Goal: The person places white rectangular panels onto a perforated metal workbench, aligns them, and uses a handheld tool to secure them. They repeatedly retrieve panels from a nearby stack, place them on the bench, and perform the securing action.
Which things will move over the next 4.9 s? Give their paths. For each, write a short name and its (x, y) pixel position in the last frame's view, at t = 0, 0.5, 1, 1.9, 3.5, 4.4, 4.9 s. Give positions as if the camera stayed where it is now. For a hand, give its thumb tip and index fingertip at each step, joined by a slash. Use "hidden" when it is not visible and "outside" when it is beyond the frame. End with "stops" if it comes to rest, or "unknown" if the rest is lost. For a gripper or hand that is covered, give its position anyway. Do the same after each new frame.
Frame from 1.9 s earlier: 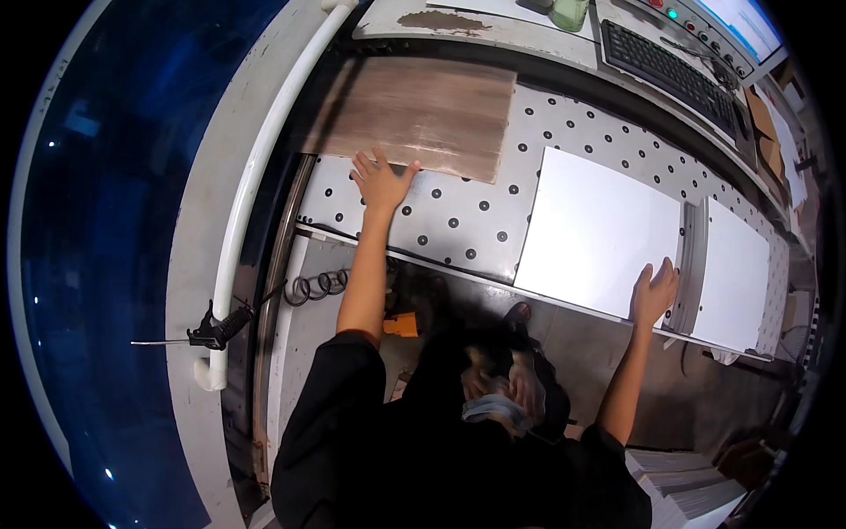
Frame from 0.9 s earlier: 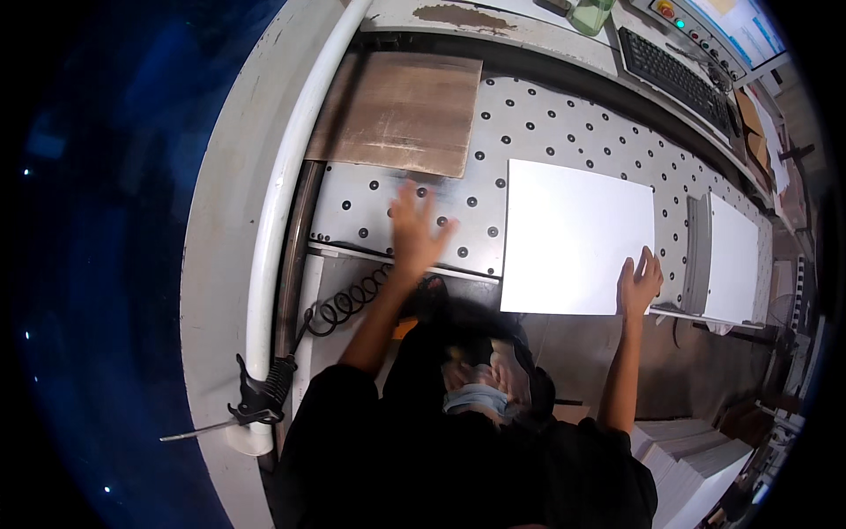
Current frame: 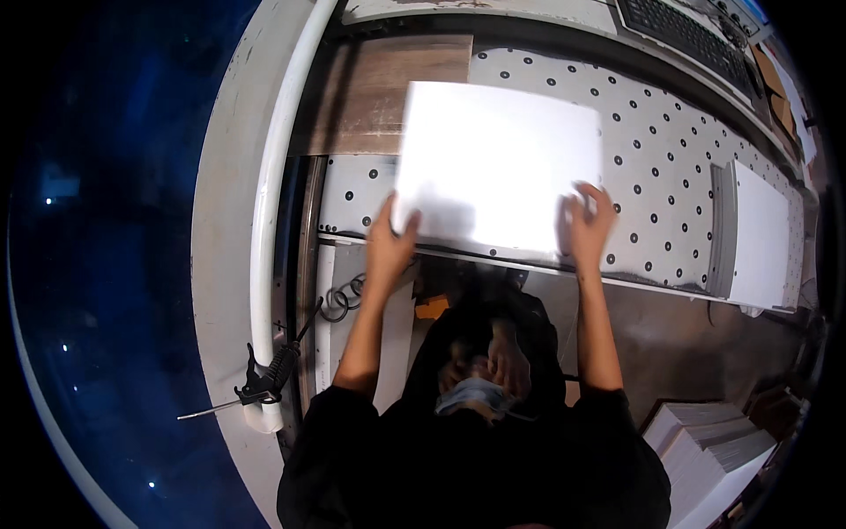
brown wooden board: (370, 99) (370, 99) (370, 99) (413, 94) (422, 92) (437, 109) (437, 109)
single white panel: (500, 165) (357, 99) (339, 91) (333, 95) (351, 89) (354, 96) (354, 96)
left hand: (419, 213)/(393, 193) (391, 137)/(365, 119) (352, 122)/(332, 106) (346, 138)/(308, 148) (355, 131)/(317, 141) unknown
right hand: (572, 201)/(583, 187) (523, 190)/(520, 181) (522, 190)/(520, 182) (447, 166)/(446, 129) (385, 155)/(378, 126) unknown

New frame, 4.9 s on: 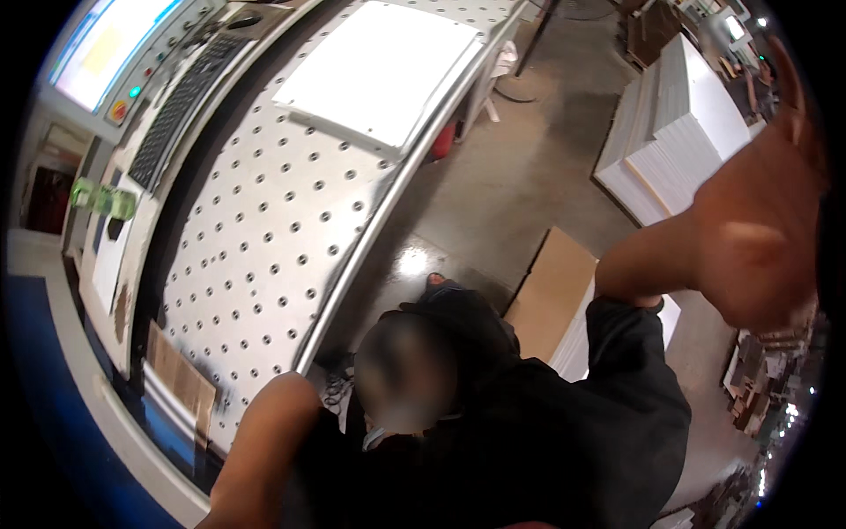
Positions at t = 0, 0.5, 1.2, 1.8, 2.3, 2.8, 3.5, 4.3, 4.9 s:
stack of drilled white panels: (379, 73) (379, 73) (376, 79) (444, 97) (434, 26) (430, 58) (422, 44) (579, 91) (705, 174)
right hand: (737, 242)/(770, 108) (479, 53)/(472, 43) (408, 34)/(416, 53) (500, 67)/(492, 85) (511, 54)/(508, 46) (502, 87)/(506, 64) (499, 72)/(508, 33) (616, 118)/(601, 124) (715, 219)/(697, 228)

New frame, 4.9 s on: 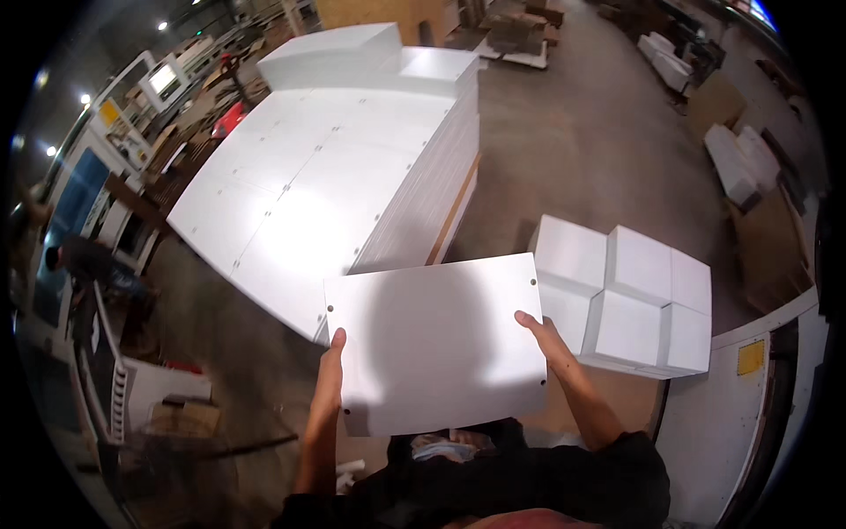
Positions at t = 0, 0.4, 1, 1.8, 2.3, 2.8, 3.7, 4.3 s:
stack of drilled white panels: (439, 344) (470, 230) (477, 113) (457, 93) (446, 72) (428, 65) stops
left hand: (341, 337)/(362, 340) (399, 187)/(404, 208) (415, 102)/(427, 118) (385, 114)/(391, 129) (403, 88)/(405, 101) (382, 70)/(377, 100) (375, 70)/(372, 95) (438, 77)/(431, 107)
right hand: (518, 321)/(515, 324) (546, 229)/(548, 253) (528, 108)/(519, 129) (503, 68)/(495, 84) (496, 63)/(487, 75) (475, 57)/(469, 69) (466, 55)/(459, 66) (475, 49)/(472, 67)

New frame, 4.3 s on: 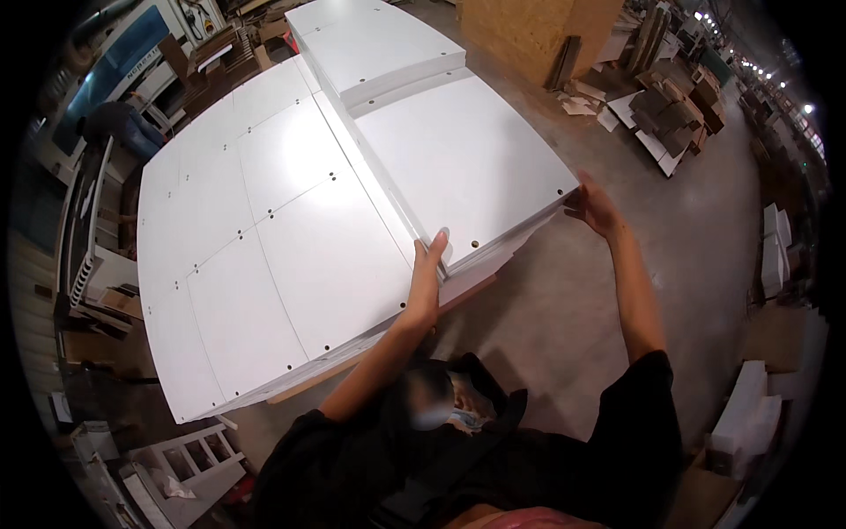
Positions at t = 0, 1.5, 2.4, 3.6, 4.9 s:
stack of drilled white panels: (463, 165) (467, 179) (477, 175) (501, 245) hidden
stack of plain white panels: (485, 468) (485, 468) (485, 468) (485, 468) (465, 425)
left hand: (439, 230)/(424, 238) (445, 269)/(418, 261) (458, 254)/(397, 217) (484, 412)/(496, 403) (459, 387)/(454, 376)
right hand: (579, 167)/(559, 181) (511, 234)/(539, 217) (509, 195)/(554, 190) (353, 451)/(353, 449) (439, 447)/(425, 436)

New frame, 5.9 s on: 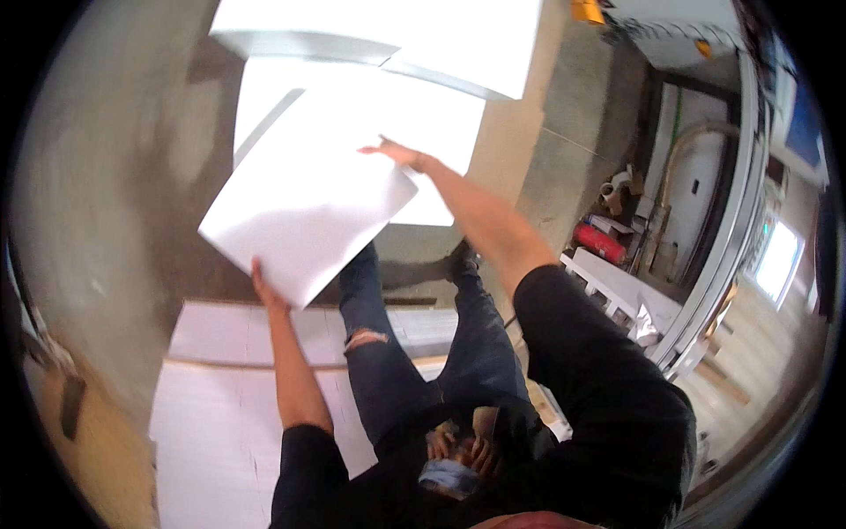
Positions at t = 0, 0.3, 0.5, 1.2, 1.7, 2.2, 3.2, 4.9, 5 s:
stack of plain white panels: (307, 205) (361, 243) (470, 276) (682, 354) (720, 304) (742, 241) (756, 183) stops
black air blow gun with coiled hose: hidden hidden hidden hidden hidden hidden hidden (775, 117) (773, 152)
left hand: (253, 261)/(268, 247) (252, 277)/(266, 265) (328, 298)/(329, 287) (681, 301)/(662, 287) (715, 259)/(702, 249) (742, 206)/(730, 191) (751, 155)/(741, 144) (792, 131)/(795, 127) (783, 145)/(788, 145)
right hand: (355, 153)/(358, 150) (414, 218)/(400, 219) (517, 272)/(489, 263) (649, 377)/(640, 360) (678, 346)/(668, 331) (711, 281)/(700, 268) (738, 229)/(726, 223) (776, 116)/(782, 129) (775, 138)/(773, 149)

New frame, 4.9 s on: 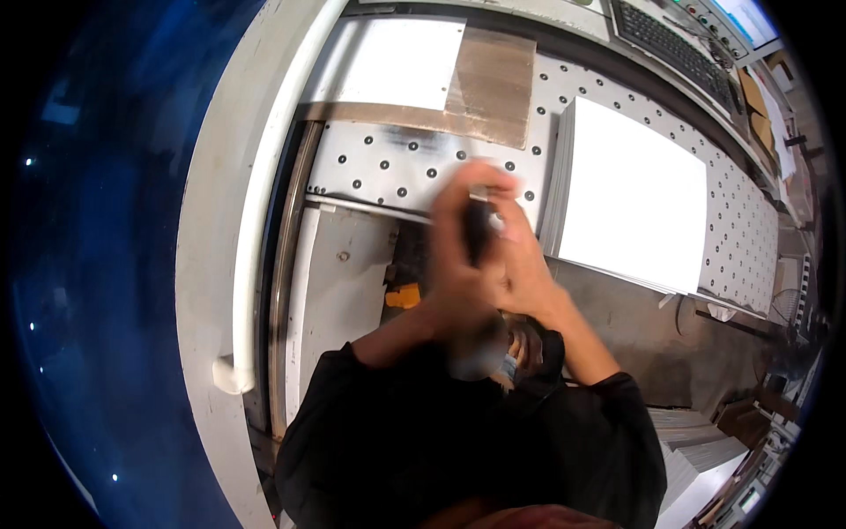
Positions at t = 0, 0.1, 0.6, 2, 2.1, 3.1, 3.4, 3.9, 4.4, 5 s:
single white panel: (386, 62) (386, 62) (386, 64) (409, 120) (408, 117) (420, 124) stops
black air blow gun with coiled hose: (477, 231) (585, 222) (664, 198) (561, 220) (559, 222) (360, 194) (324, 161) (469, 229) (261, 255) (243, 333)
left hand: (501, 230)/(452, 158) (563, 224)/(543, 133) (434, 118)/(400, 89) (462, 141)/(459, 121) (463, 142)/(461, 125) (371, 191)/(378, 204) (328, 145)/(332, 154) (486, 250)/(505, 226) (286, 252)/(280, 247) (353, 228)/(328, 201)
right hand: (479, 266)/(499, 190) (546, 232)/(573, 191) (688, 209)/(646, 195) (571, 207)/(569, 238) (574, 222)/(571, 257) (488, 238)/(483, 191) (564, 173)/(561, 156) (587, 158)/(568, 161) (576, 163)/(565, 179) (483, 227)/(500, 184)

